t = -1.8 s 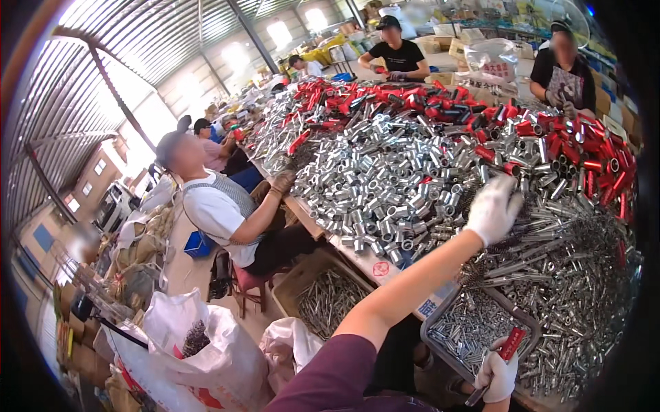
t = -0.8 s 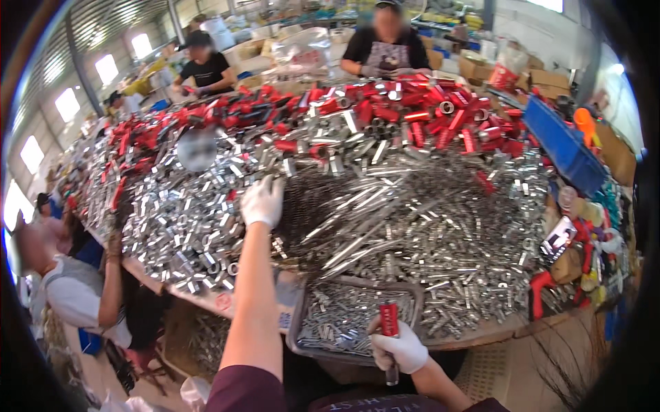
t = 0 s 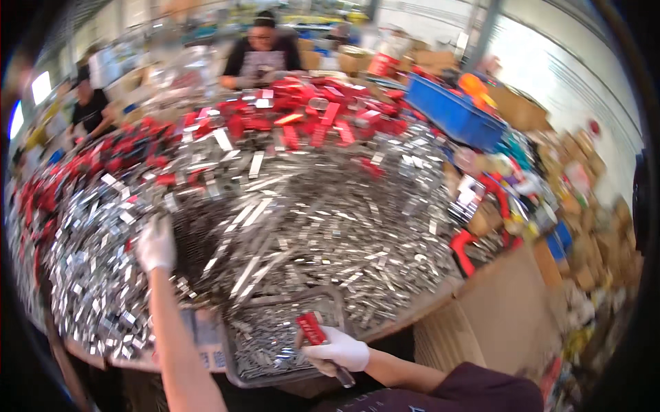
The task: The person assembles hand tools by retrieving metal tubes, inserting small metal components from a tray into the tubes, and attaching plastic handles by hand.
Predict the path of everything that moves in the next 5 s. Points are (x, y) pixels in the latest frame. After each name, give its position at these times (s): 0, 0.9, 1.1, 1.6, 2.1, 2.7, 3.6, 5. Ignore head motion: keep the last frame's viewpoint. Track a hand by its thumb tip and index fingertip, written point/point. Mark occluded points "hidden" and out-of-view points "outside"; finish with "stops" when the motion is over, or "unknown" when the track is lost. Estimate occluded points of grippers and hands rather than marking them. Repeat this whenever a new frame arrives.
left hand: (167, 221)/(158, 217) (164, 217)/(155, 213) (163, 218)/(155, 214) (162, 217)/(153, 213) (163, 217)/(154, 214) (163, 217)/(155, 213) (164, 217)/(155, 212) (170, 152)/(160, 155)
right hand: (302, 350)/(300, 346) (301, 350)/(296, 347) (301, 351)/(295, 347) (301, 351)/(296, 348) (301, 351)/(298, 349) (302, 351)/(298, 349) (302, 350)/(300, 348) (328, 367)/(322, 355)

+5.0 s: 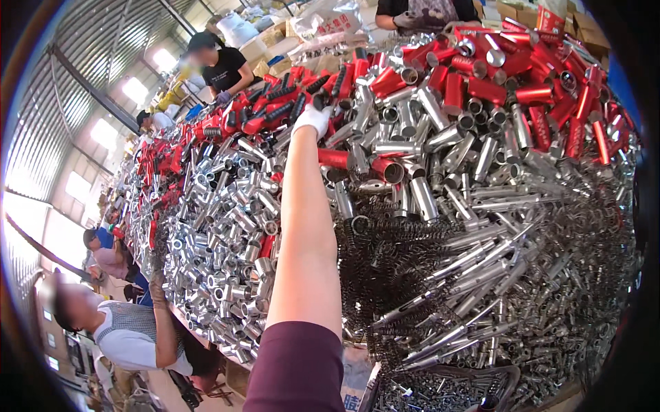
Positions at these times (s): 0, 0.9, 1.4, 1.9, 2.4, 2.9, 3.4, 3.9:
red and black plastic pistol handle: (319, 102) (313, 101) (314, 197) outside outside outside (474, 411) outside
left hand: (330, 109)/(317, 112) (331, 117)/(329, 110) (292, 241)/(269, 253) outside outside/(395, 411) outside outside outside
right hand: outside outside outside/(464, 411) outside outside outside outside outside

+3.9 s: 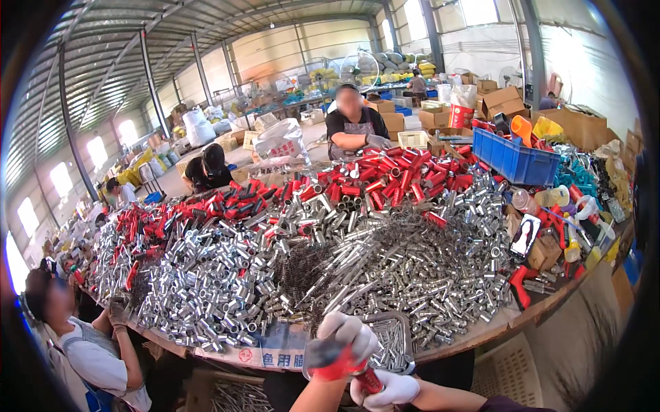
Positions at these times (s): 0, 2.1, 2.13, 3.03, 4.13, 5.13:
metal tube with red sleeve: (375, 390) (376, 370) (376, 371) (385, 375) (369, 378) (380, 367)
red and black plastic pistol handle: (334, 359) (343, 324) (344, 325) (352, 314) (366, 301) (382, 291)
left hand: (324, 329)/(325, 336) (354, 318)/(335, 327) (353, 319)/(334, 328) (338, 308)/(354, 306) (343, 301)/(370, 291) (353, 280)/(376, 280)
right hand: (359, 403)/(355, 399) (362, 375)/(364, 368) (362, 374)/(364, 367) (385, 378)/(369, 386) (358, 387)/(374, 399) (369, 379)/(383, 389)

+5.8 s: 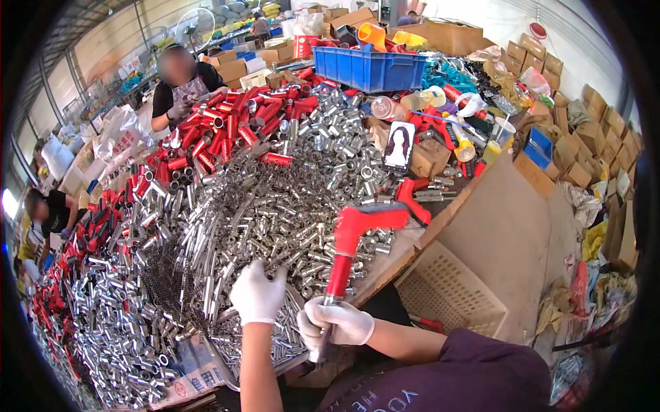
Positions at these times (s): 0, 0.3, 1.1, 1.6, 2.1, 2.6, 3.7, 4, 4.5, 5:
metal tube with red sleeve: (334, 294) (344, 309) (319, 321) (307, 322) (308, 321) (311, 319) (312, 314) (311, 313) stops
red and black plastic pistol handle: (361, 220) (411, 279) (368, 290) (361, 294) (360, 294) (369, 287) (370, 281) (370, 278) (368, 275) (368, 271)
small steel nozzle insert: hidden (273, 273) (264, 352) (256, 346) (251, 349) hidden hidden hidden hidden hidden
short steel collar: hidden hidden hidden (141, 319) (186, 342) (238, 354) (253, 347) (254, 345) (254, 344) (257, 349)
left hand: (276, 268)/(262, 268) (278, 275)/(267, 273) (272, 361)/(262, 339) (145, 309)/(138, 310) (194, 343)/(180, 332) (241, 357)/(241, 352) (259, 357)/(254, 341) (256, 354)/(255, 344) (264, 356)/(243, 328) (273, 360)/(239, 323)
right hand: (316, 308)/(325, 326) (318, 320)/(296, 321) (302, 331)/(281, 332) (292, 325)/(276, 326) (292, 324)/(276, 328) (280, 337)/(267, 334) (276, 341)/(270, 330) stops

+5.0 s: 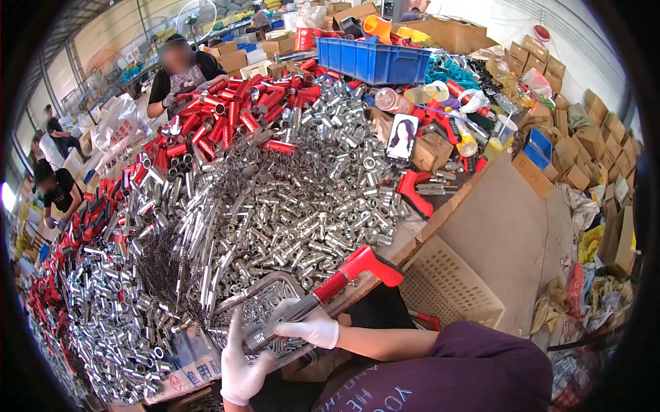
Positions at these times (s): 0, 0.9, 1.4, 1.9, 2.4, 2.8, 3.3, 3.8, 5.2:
metal tube with red sleeve: (311, 300) (344, 356) hidden hidden hidden hidden hidden (321, 362) hidden
red and black plastic pistol handle: (369, 262) (395, 328) (345, 337) hidden hidden hidden hidden (297, 393) hidden
short steel collar: (256, 341) (311, 375) hidden hidden hidden hidden hidden hidden hidden
left hand: (272, 352)/(237, 314) (317, 376)/(318, 365) (287, 356)/(271, 349) (278, 358)/(272, 350) (305, 361)/(298, 352) (351, 344)/(341, 328) (340, 348)/(330, 332) (307, 385)/(297, 376) (203, 278)/(197, 274)
right hand: (275, 329)/(273, 322) (390, 336)/(366, 332) (342, 345)/(340, 333) (316, 352)/(310, 338) (308, 347)/(307, 340) (306, 364)/(305, 360) (302, 366)/(302, 365) (319, 328)/(309, 330) (361, 327)/(368, 334)

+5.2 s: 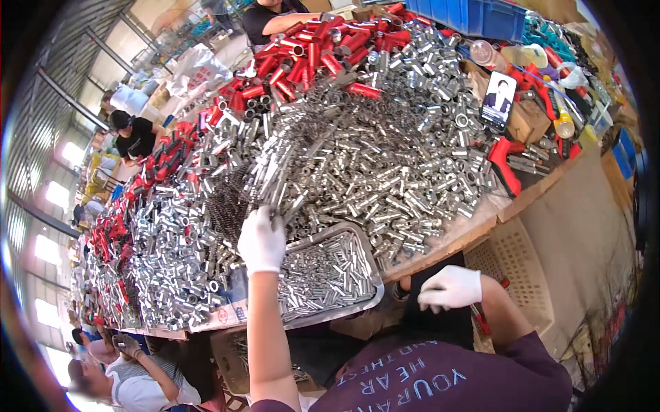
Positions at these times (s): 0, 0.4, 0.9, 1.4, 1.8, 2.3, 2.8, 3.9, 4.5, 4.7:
slim steel rod: (276, 206) (280, 208) (351, 243) (335, 255) (337, 252) (351, 257) (342, 275) (322, 299) (283, 295) (274, 297)
plain steel tube: hidden hidden hidden (225, 148) (263, 178) (328, 300) (329, 305) (334, 311) (311, 306) (299, 306)
left hand: (276, 217)/(271, 212) (284, 222)/(269, 220) (318, 256)/(327, 242) (249, 152)/(233, 156) (273, 182)/(263, 172) (340, 306)/(332, 293) (345, 301)/(341, 295) (354, 308)/(355, 294) (318, 289)/(329, 286) (297, 288)/(313, 281)
right hand: (421, 299)/(426, 308) (367, 303)/(374, 311) (343, 253)/(329, 248) (335, 253)/(329, 253) (346, 243)/(337, 245) (332, 280)/(331, 276) (330, 291)/(326, 273) (324, 309)/(308, 305) (334, 324)/(331, 314) (331, 332)/(334, 325)

